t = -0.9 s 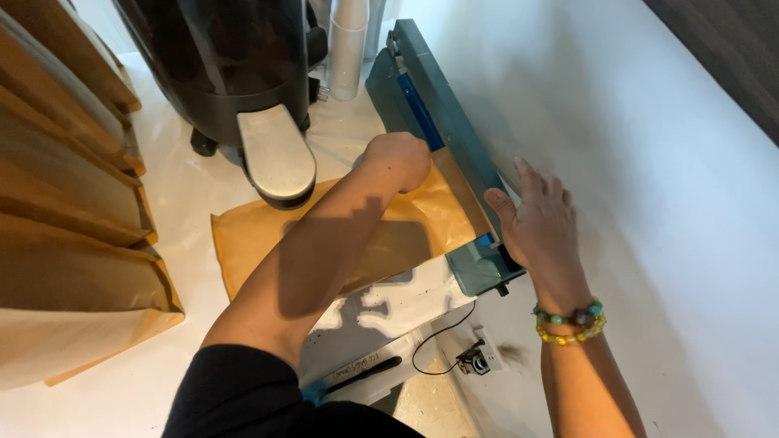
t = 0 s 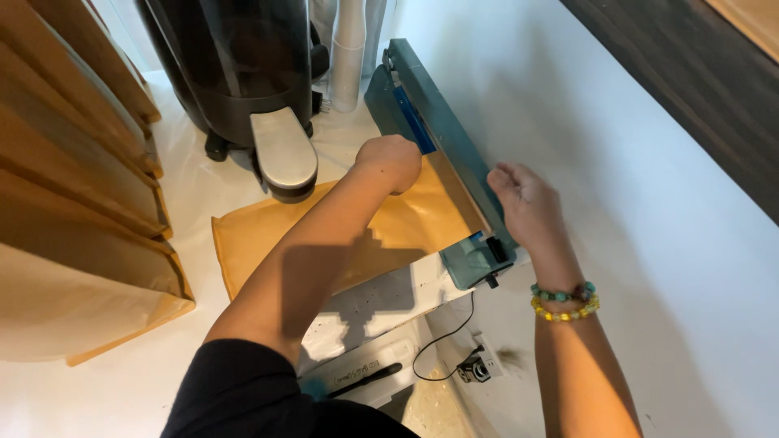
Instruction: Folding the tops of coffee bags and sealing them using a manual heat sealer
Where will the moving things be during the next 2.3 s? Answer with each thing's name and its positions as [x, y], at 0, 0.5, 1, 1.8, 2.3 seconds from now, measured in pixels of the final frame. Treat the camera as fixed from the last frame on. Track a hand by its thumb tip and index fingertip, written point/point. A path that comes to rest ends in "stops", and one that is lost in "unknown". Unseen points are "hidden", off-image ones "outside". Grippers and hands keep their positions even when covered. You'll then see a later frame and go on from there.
brown kraft paper coffee bag: [353, 229] [346, 243] [352, 258] [255, 291] [178, 343]
teal heat sealer lever arm: [450, 142] [471, 112] stops
left hand: [405, 166]/[401, 174] [395, 175]/[411, 188] [381, 197]/[402, 205] [225, 171]/[222, 145] [158, 232]/[169, 232]
right hand: [488, 170]/[497, 162] [463, 288]/[482, 262] outside [372, 183]/[382, 171] [289, 202]/[284, 200]

